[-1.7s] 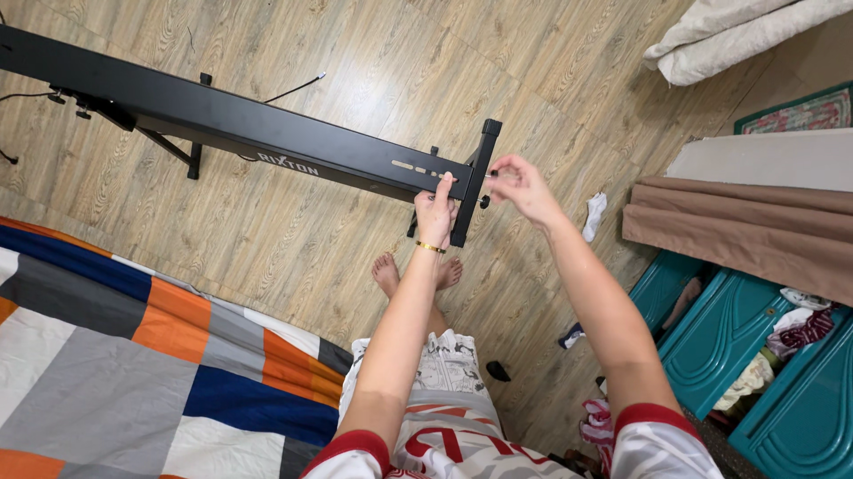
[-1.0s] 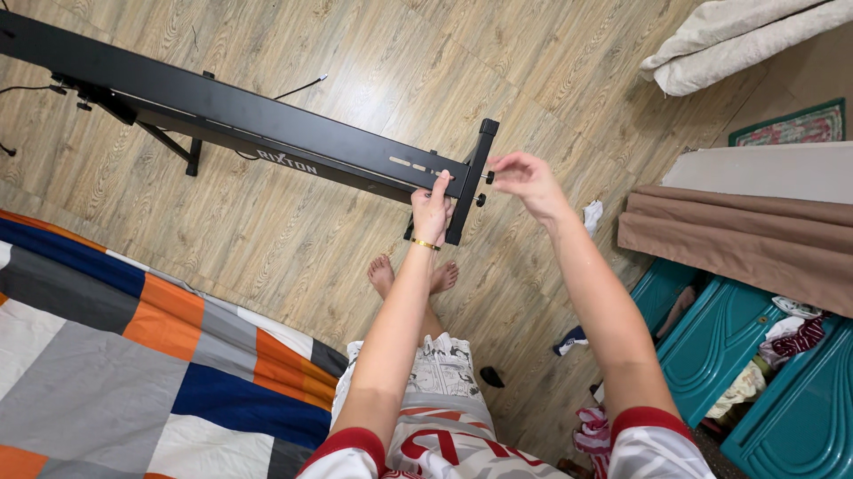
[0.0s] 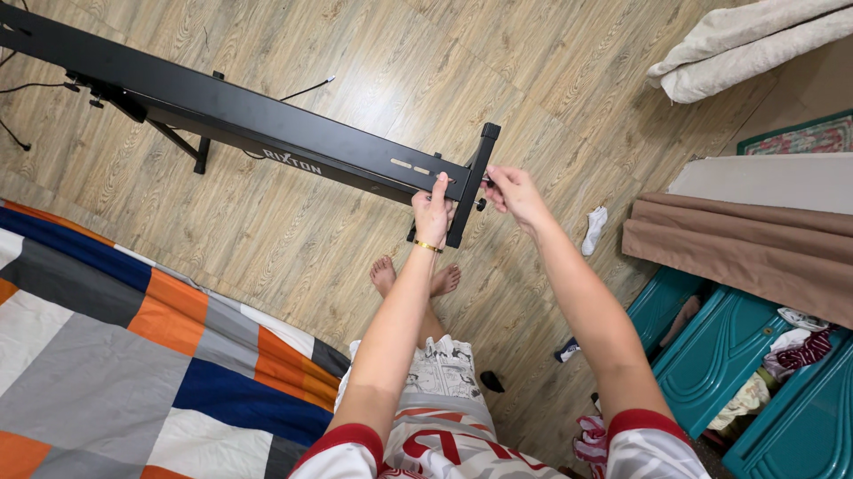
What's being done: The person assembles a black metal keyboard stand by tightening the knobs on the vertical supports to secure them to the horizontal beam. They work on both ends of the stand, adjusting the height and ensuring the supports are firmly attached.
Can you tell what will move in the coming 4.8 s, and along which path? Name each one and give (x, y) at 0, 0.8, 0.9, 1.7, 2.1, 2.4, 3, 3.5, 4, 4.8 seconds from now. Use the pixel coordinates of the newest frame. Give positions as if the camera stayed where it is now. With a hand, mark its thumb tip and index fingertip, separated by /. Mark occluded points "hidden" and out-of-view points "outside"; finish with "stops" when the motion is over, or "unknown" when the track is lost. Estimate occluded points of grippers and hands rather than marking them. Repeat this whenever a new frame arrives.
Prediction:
black metal keyboard stand: (220, 104) (226, 104) (224, 104) (228, 99) (230, 99) (233, 103) (230, 102) (233, 105) (236, 89) (240, 102)
black knob bolt: (488, 180) (501, 182) (494, 193) (501, 197) (505, 200) (503, 199) (504, 206) hidden hidden hidden
black knob bolt: (481, 205) (481, 205) (481, 205) (495, 183) (485, 188) (488, 186) (518, 207) (493, 205) (382, 183) (187, 146)
left hand: (442, 175)/(453, 186) (436, 167)/(447, 182) (437, 165)/(447, 184) (440, 165)/(452, 174) (437, 165)/(448, 175) (430, 168)/(446, 176) (435, 166)/(446, 175) (446, 170)/(448, 179) (462, 169)/(466, 169) (91, 71)/(127, 88)
right hand: (488, 168)/(483, 183) (499, 183)/(488, 176) (496, 200)/(486, 189) (492, 186)/(492, 183) (478, 194)/(483, 188) (480, 194)/(489, 181) (527, 194)/(509, 195) (503, 171)/(497, 173) (264, 147)/(270, 153) (289, 119)/(285, 137)

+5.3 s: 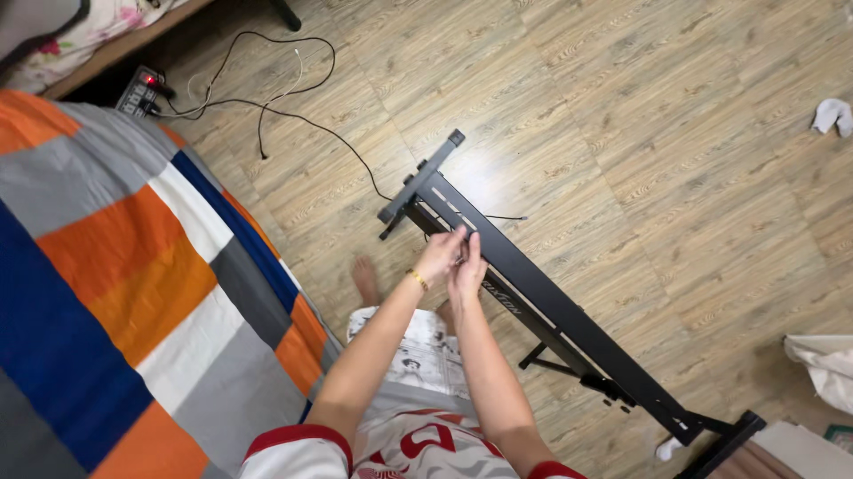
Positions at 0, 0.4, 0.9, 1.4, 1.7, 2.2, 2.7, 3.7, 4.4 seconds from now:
left hand: (463, 230)/(461, 249) (411, 165)/(414, 151) (425, 174)/(429, 168) (437, 166)/(415, 187) (426, 179)/(429, 170) (416, 186)/(431, 158) (425, 166)/(411, 187) (416, 179)/(425, 170) (423, 172)/(423, 174)
right hand: (476, 240)/(468, 236) (481, 247)/(486, 236) (479, 244)/(493, 235) (476, 245)/(495, 237) (476, 245)/(489, 235) (475, 244)/(488, 234) (474, 247)/(480, 240) (476, 247)/(472, 259) (476, 249)/(470, 262)

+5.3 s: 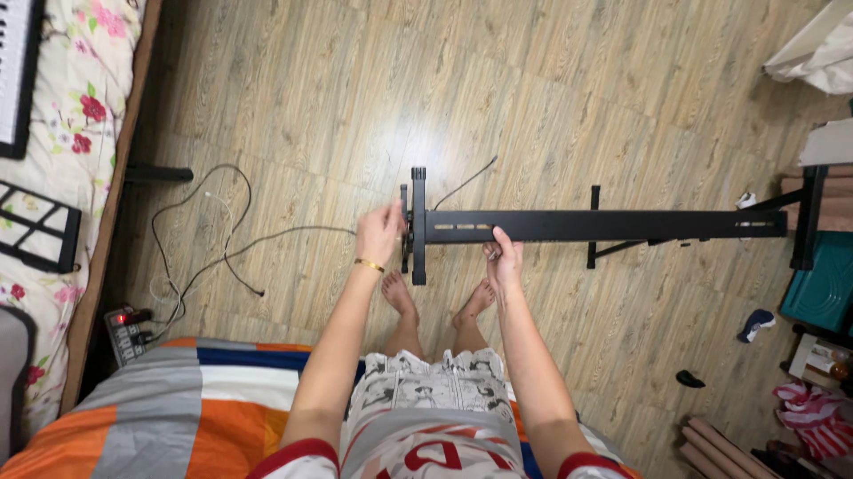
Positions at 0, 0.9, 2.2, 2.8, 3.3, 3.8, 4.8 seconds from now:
left hand: (400, 201)/(402, 224) (407, 228)/(407, 210) (407, 211)/(406, 218) (397, 205)/(398, 224) (409, 212)/(405, 222) (407, 228)/(408, 213) (405, 225)/(398, 217)
right hand: (497, 229)/(501, 235) (498, 230)/(494, 229) (499, 230)/(493, 229) (499, 231)/(495, 231) (501, 233)/(513, 203) (514, 225)/(508, 208) (514, 226)/(513, 206)

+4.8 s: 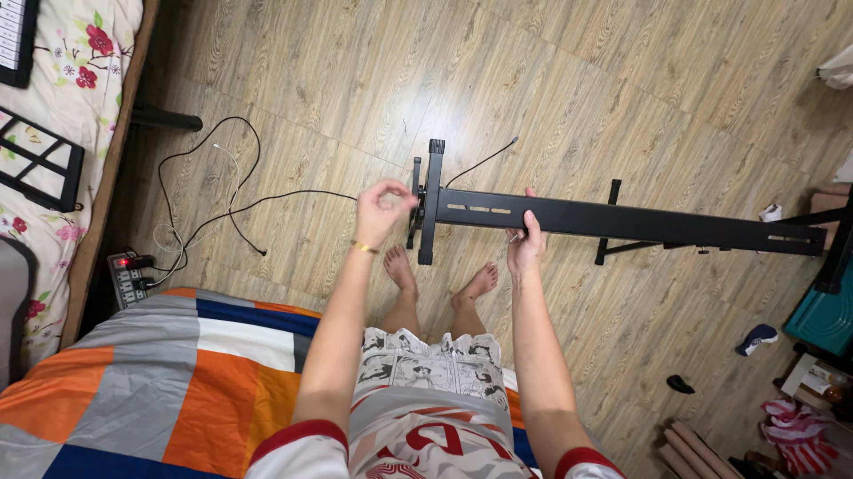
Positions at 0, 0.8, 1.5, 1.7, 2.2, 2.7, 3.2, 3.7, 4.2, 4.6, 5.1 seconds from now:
left hand: (414, 201)/(408, 191) (424, 202)/(422, 208) (501, 231)/(511, 242) (525, 247)/(532, 242) (505, 252)/(509, 246) (421, 215)/(419, 209) (420, 209)/(415, 204) (420, 208)/(418, 211) (419, 225)/(417, 207) (413, 205)/(409, 219) (419, 222)/(418, 208)
right hand: (528, 213)/(529, 191) (533, 209)/(527, 191) (538, 216)/(522, 221) (532, 215)/(516, 228) (535, 212)/(521, 228) (533, 211)/(525, 234) (533, 213)/(524, 234) (533, 212)/(520, 231) stops

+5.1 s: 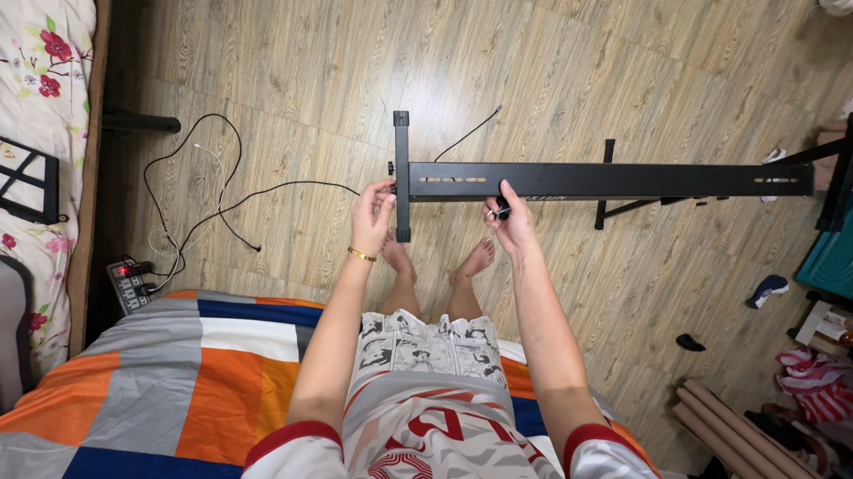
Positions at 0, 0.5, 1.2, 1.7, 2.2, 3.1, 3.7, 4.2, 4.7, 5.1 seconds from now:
left hand: (392, 199)/(390, 185) (388, 186)/(390, 194) (392, 174)/(389, 191) (396, 186)/(397, 185) (395, 192)/(395, 185) (392, 178)/(394, 199) (398, 192)/(398, 185) (389, 178)/(390, 199) (394, 203)/(392, 187) (391, 185)/(391, 212)

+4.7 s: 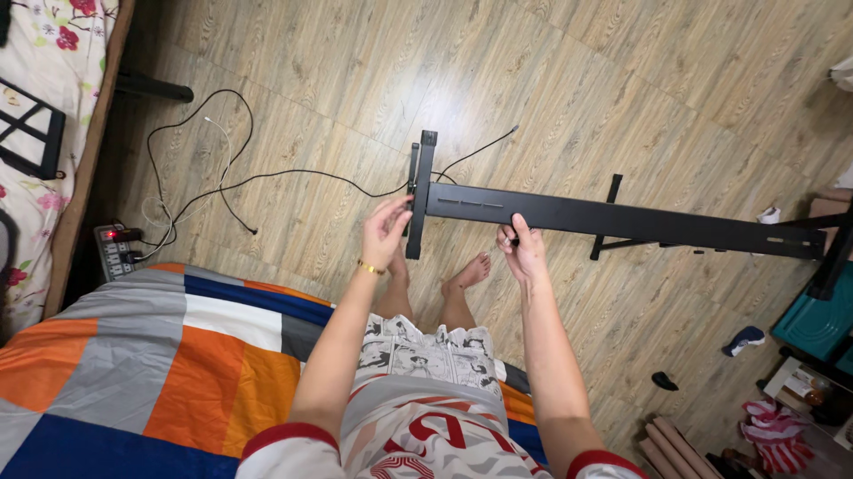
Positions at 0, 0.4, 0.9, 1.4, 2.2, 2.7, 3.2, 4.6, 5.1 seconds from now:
left hand: (407, 211)/(407, 195) (403, 191)/(399, 217) (409, 208)/(410, 191) (403, 200)/(404, 197) (400, 179)/(403, 209) (409, 206)/(410, 191) (409, 209)/(408, 192) (410, 203)/(408, 197) (416, 198)/(414, 201)

